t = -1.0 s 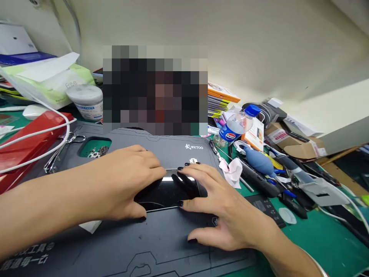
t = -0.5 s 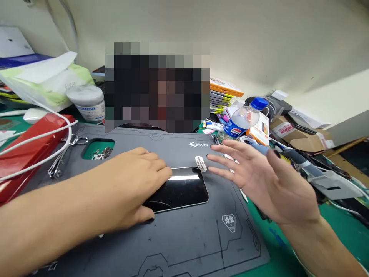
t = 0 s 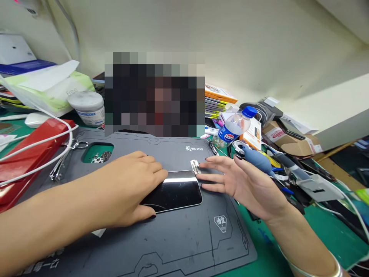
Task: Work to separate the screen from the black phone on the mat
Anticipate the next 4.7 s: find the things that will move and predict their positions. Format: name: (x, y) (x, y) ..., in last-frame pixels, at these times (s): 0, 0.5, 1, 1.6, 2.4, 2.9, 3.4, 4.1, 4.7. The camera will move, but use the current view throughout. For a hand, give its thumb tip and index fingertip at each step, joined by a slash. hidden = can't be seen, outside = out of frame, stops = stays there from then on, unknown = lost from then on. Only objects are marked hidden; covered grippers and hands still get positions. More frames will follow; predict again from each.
clear glass screen protector: (167, 192) (167, 192) (167, 192) (167, 192) (169, 191) (170, 192) (169, 190) (172, 186) (166, 190)
right hand: (228, 154)/(210, 158) (234, 155)/(211, 161) (234, 155)/(212, 161) (221, 154)/(209, 165) (227, 152)/(214, 167) (230, 158)/(210, 166) (226, 164)/(207, 172) (226, 156)/(216, 168) (200, 192)/(196, 170)

